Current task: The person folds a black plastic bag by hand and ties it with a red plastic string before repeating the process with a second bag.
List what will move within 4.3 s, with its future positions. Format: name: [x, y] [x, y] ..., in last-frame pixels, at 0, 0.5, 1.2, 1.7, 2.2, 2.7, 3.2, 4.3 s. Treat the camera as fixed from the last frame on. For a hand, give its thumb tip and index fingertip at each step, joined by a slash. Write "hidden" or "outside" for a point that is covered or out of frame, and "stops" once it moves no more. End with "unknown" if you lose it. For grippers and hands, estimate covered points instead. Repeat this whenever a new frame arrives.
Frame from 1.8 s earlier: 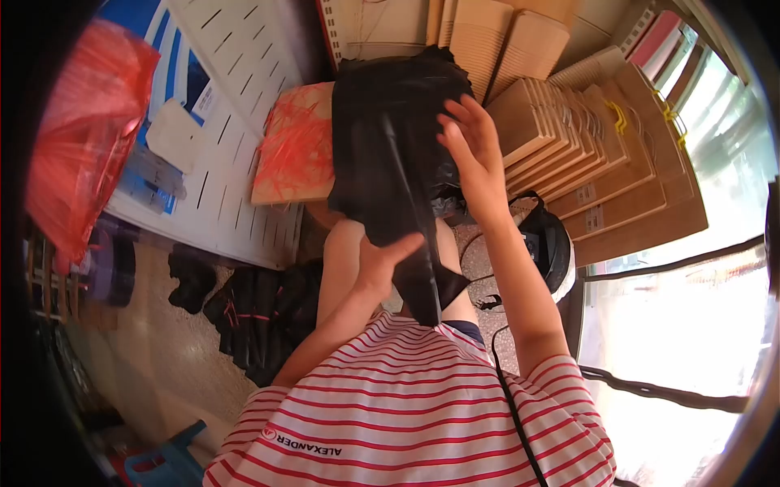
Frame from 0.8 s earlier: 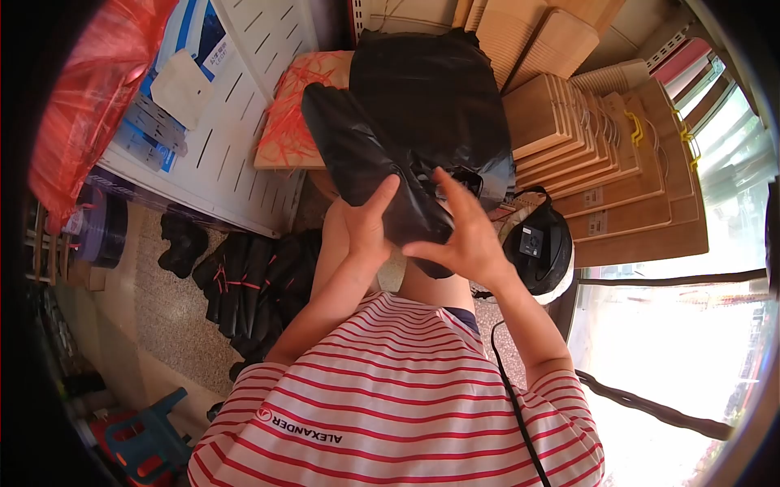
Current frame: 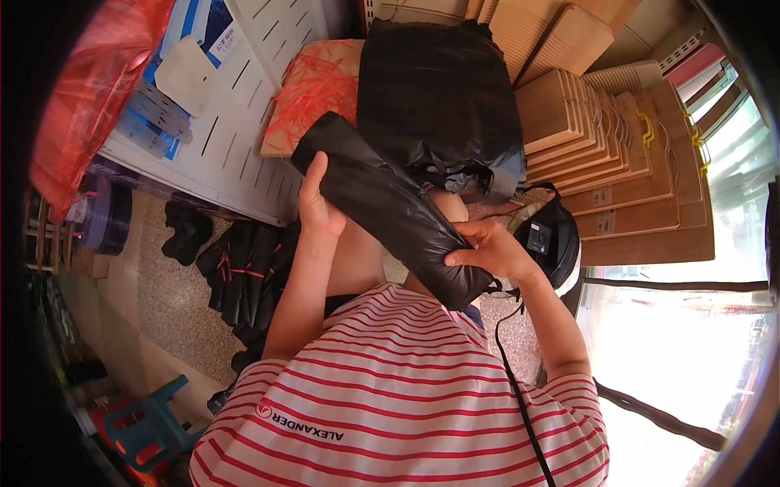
black plastic bag: [388, 207] [391, 206] [393, 210] [412, 230] [400, 216] [472, 201] [499, 195] [460, 145]
red plastic string: hidden hidden hidden hidden hidden hidden [349, 171] [411, 126]
left hand: [321, 152]/[340, 137] [363, 166]/[347, 144] [338, 170]/[337, 158] [339, 173]/[356, 165] [330, 168]/[349, 159] [329, 162]/[322, 158] [351, 171]/[351, 169] [402, 116]/[397, 125]
right hand: [446, 261]/[434, 229] [421, 229]/[440, 180] [422, 246]/[441, 200] [436, 263]/[439, 240] [444, 253]/[442, 211] [496, 231]/[498, 209] [525, 227]/[516, 208] [468, 133]/[470, 126]

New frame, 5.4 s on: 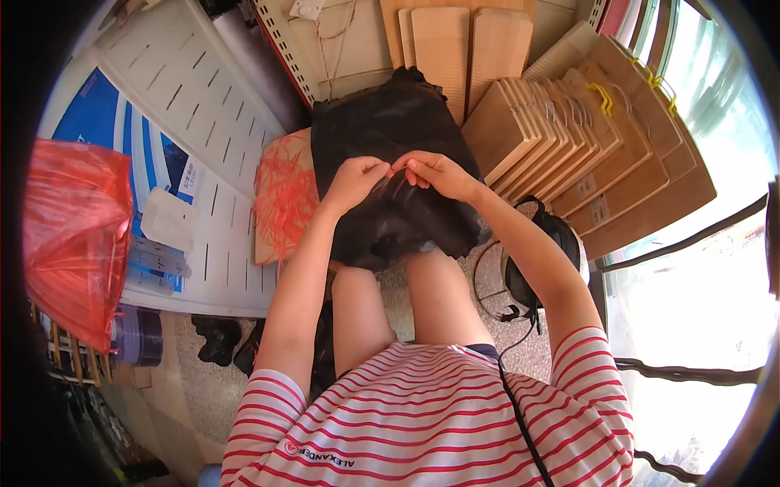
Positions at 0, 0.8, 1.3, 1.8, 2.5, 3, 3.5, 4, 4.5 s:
black plastic bag: [420, 205] [418, 205] [418, 205] [418, 205] [418, 205] [418, 205] [417, 198] [371, 249] [243, 328]
red plastic string: [392, 173] [411, 188] [404, 184] [405, 174] [412, 180] [412, 180] [410, 184] [387, 257] [274, 364]
left hand: [387, 166]/[389, 173] [407, 177]/[411, 181] [378, 205]/[375, 202] [399, 163]/[400, 166] [410, 187]/[402, 169] [409, 183]/[412, 172] [383, 188]/[379, 178] [342, 215]/[351, 208] [234, 328]/[218, 304]
right hand: [408, 161]/[394, 169] [412, 174]/[408, 167] [422, 162]/[426, 171] [403, 178]/[405, 176] [413, 181]/[409, 177] [413, 175]/[422, 170] [421, 191]/[440, 182] [395, 263]/[391, 236] [411, 311]/[401, 278]

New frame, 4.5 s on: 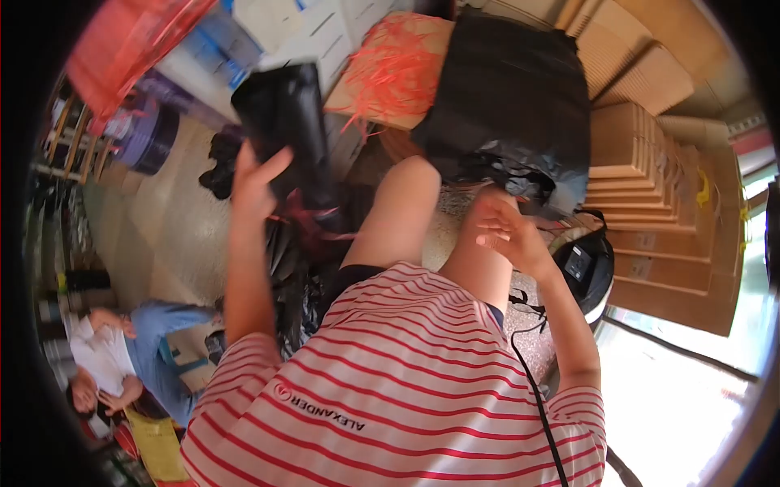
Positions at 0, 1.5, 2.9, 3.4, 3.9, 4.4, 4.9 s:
black plastic bag: [509, 100] [538, 119] [549, 94] [544, 104] [538, 123] [540, 118] [532, 103]
left hand: [284, 153]/[279, 119] [458, 146]/[450, 123] [511, 37]/[504, 28] [483, 83]/[484, 73] [436, 125]/[441, 122] [435, 115]/[444, 114] [502, 82]/[498, 91]
right hand: [479, 240]/[484, 203] [584, 197]/[580, 200] [570, 163]/[599, 145] [569, 195]/[606, 164] [596, 198]/[597, 181] [590, 200]/[603, 168] [583, 135]/[567, 133]

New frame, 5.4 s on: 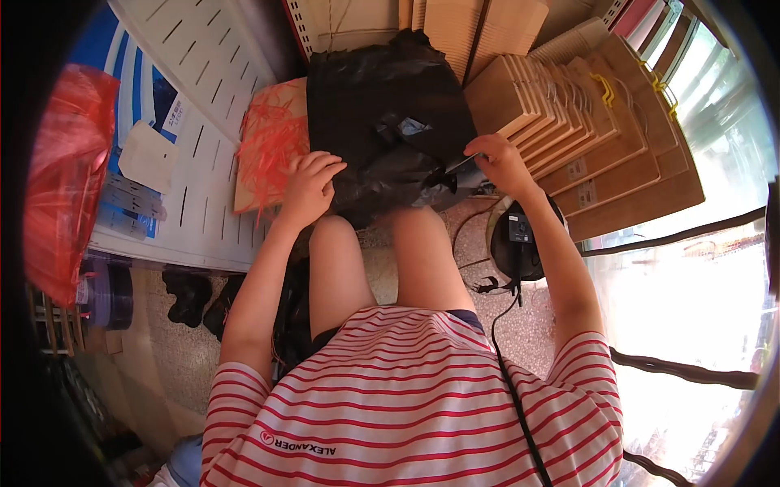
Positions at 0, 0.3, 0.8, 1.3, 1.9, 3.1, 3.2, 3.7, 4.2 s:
black plastic bag: [388, 124] [390, 121] [393, 119] [385, 119] [387, 142] [420, 171] [424, 172] [425, 180] [431, 186]
left hand: [327, 182]/[340, 165] [341, 168]/[350, 155] [341, 161]/[339, 148] [352, 169]/[352, 164] [367, 187]/[364, 215] [387, 226]/[410, 217] [387, 228]/[413, 215] [384, 207]/[373, 199] [415, 231]/[409, 191]
right hand: [479, 158]/[471, 151] [464, 158]/[455, 147] [464, 131]/[465, 130] [454, 138]/[465, 129] [427, 176]/[422, 185] [444, 192]/[439, 198] [439, 192]/[436, 204] [440, 199]/[439, 192] [433, 214]/[463, 171]

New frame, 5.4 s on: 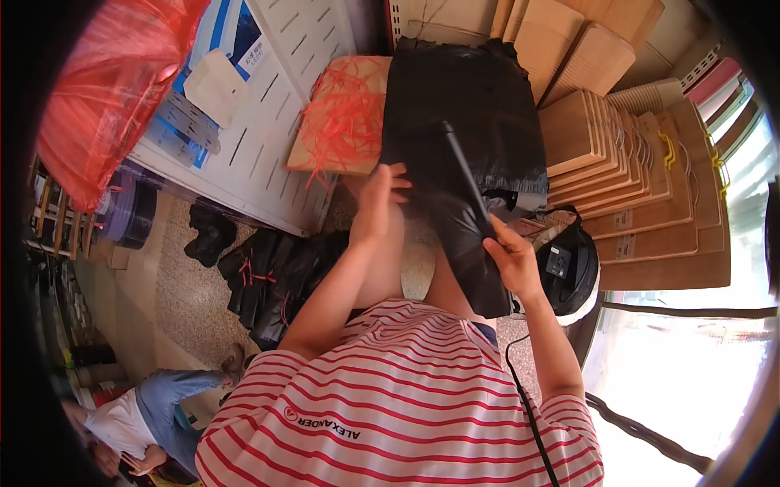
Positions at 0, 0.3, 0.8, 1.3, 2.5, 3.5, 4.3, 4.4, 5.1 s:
black plastic bag: [461, 219] [493, 211] [474, 201] [527, 172] [549, 180] stops
red plastic string: hidden [321, 180] [372, 170] [445, 160] [499, 122] [492, 136] [476, 134] [483, 140] [483, 154]
left hand: [401, 179]/[398, 170] [343, 192]/[338, 187] [464, 241]/[473, 231] [419, 166]/[412, 169] [508, 86]/[509, 104] [482, 138]/[486, 130] [470, 134]/[468, 143] [481, 139]/[477, 142] [478, 134]/[481, 123]
right hand: [486, 244]/[487, 216] [515, 241]/[516, 214] [497, 230]/[482, 206] [505, 152]/[499, 132] [491, 131]/[482, 133] [503, 138]/[505, 132] [480, 143]/[483, 142] [481, 144]/[484, 142] [491, 149]/[486, 138]

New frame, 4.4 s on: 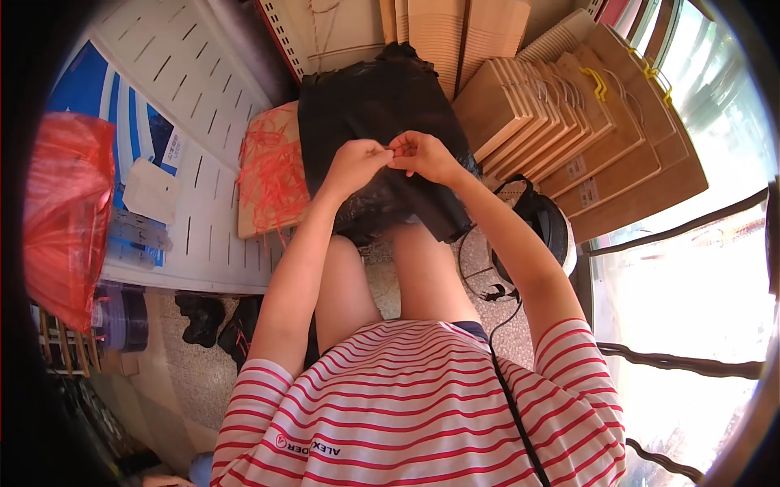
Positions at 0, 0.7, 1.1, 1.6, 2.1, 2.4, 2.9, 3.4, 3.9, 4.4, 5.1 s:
black plastic bag: [414, 189] [414, 189] [414, 189] [414, 189] [399, 180] [393, 198] [304, 261] [285, 351] hidden hidden hidden
red plastic string: [391, 152] [397, 166] [398, 158] [392, 158] [400, 158] [390, 165] [304, 266] [287, 354] hidden hidden hidden
black plastic bag: [372, 107] [372, 107] [372, 107] [372, 107] [372, 107] [372, 107] [372, 107] [372, 107] [377, 131] [374, 118] [374, 130]
left hand: [387, 152]/[387, 156] [385, 149]/[385, 137] [396, 152]/[391, 136] [394, 149]/[399, 149] [376, 153]/[375, 144] [369, 164]/[360, 158] [279, 232]/[275, 214] [265, 334]/[254, 316] [370, 201]/[355, 156] [345, 173]/[354, 147] [363, 198]/[363, 180]
right hand: [390, 157]/[394, 153] [402, 157]/[395, 149] [400, 154]/[398, 144] [403, 149]/[403, 145] [420, 162]/[426, 156] [397, 175]/[405, 165] [359, 304]/[340, 239] [431, 196]/[421, 165] [430, 162]/[419, 155] [430, 152]/[421, 143] [455, 158]/[441, 144]

